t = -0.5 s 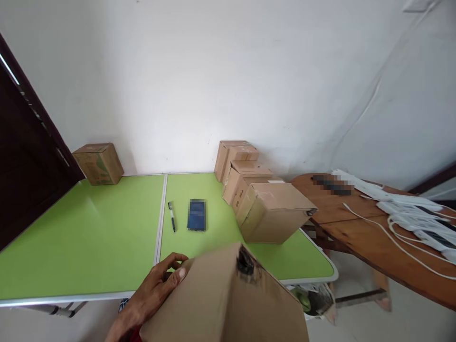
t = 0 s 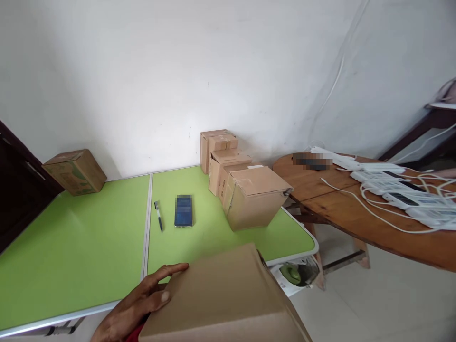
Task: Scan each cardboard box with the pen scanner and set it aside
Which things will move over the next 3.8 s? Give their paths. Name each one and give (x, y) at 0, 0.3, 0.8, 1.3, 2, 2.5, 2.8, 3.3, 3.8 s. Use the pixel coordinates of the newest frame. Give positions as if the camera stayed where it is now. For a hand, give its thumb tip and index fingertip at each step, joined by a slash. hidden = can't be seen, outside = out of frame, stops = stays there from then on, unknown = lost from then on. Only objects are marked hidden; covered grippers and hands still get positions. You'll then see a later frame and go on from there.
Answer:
plain brown cardboard box with dark corner hole: (221, 302) (245, 283) (273, 223) (287, 221) (293, 223) hidden hidden hidden hidden
green-printed coconut cardboard box: (76, 172) (76, 172) (76, 172) (76, 172) (76, 172) (76, 172) (76, 172) (87, 171) (79, 192)
left hand: (165, 290)/(179, 268) (180, 244)/(195, 255) (258, 199)/(231, 211) (273, 231)/(248, 195) (275, 267)/(246, 210) (135, 210)/(127, 204) (90, 203)/(83, 202) (88, 194)/(82, 189) (80, 214)/(78, 215)

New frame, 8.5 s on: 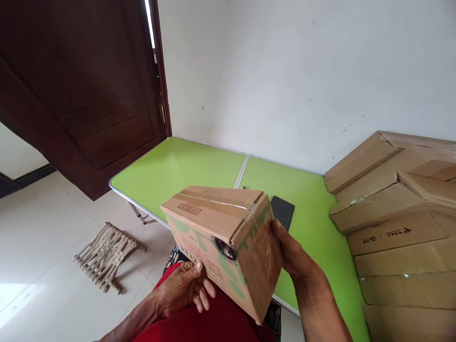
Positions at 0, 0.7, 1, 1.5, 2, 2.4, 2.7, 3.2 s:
green-printed coconut cardboard box: (224, 247) (212, 218) (210, 218) (225, 222) (234, 255) (223, 252) (230, 255) (237, 265)
left hand: (201, 258)/(206, 285) (197, 233)/(196, 188) (194, 234)/(207, 187) (211, 224)/(209, 184) (211, 220)/(204, 209) (206, 205)/(211, 206) (217, 207)/(227, 205) (222, 217)/(231, 215)
right hand: (270, 219)/(249, 224) (254, 227)/(236, 207) (206, 281)/(249, 232) (258, 239)/(261, 197) (258, 208)/(238, 192) (248, 200)/(239, 208) (230, 212)/(232, 207) (239, 220)/(237, 224)

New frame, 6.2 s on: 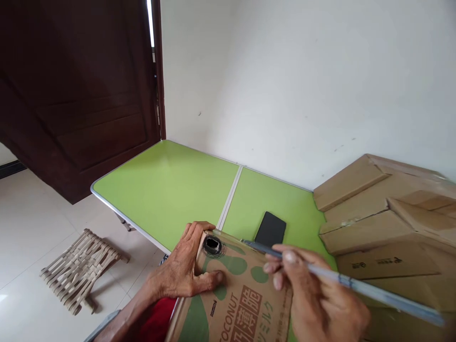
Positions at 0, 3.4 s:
dark smartphone: (270, 232) (365, 308)
black and clear pen: (324, 274) (241, 211)
right hand: (286, 247)/(277, 246) (403, 310)/(330, 280)

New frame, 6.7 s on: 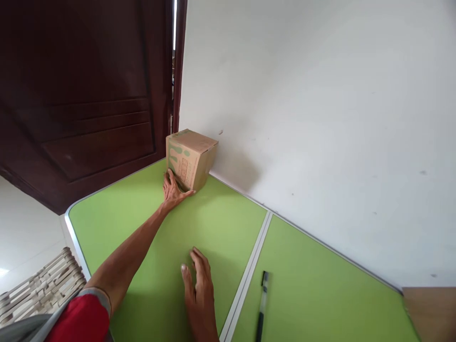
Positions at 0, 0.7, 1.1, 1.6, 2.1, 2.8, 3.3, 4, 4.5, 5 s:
green-printed coconut cardboard box: (190, 160) (196, 146) (191, 146) stops
left hand: (196, 192)/(168, 169) (196, 174)/(186, 169) (191, 187)/(188, 183) (187, 241)/(182, 223) unknown
right hand: (187, 267)/(189, 252) (185, 276)/(183, 261) (163, 329)/(168, 302) unknown

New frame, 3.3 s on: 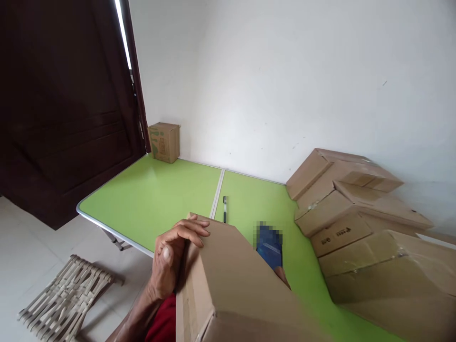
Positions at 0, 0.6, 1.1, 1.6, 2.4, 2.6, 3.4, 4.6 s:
plain brown cardboard box with dark corner hole: (232, 290) (219, 283) (219, 289) (203, 312) (216, 315) (214, 289) (230, 306) (222, 337)
left hand: (170, 247)/(202, 249) (186, 228)/(182, 206) (202, 248)/(207, 215) (180, 233)/(188, 236) (208, 245)/(205, 246) (166, 227)/(189, 223) (190, 301)/(192, 246) (215, 285)/(221, 273)
right hand: (271, 265)/(257, 281) (253, 272)/(241, 252) (234, 259)/(223, 258) unknown

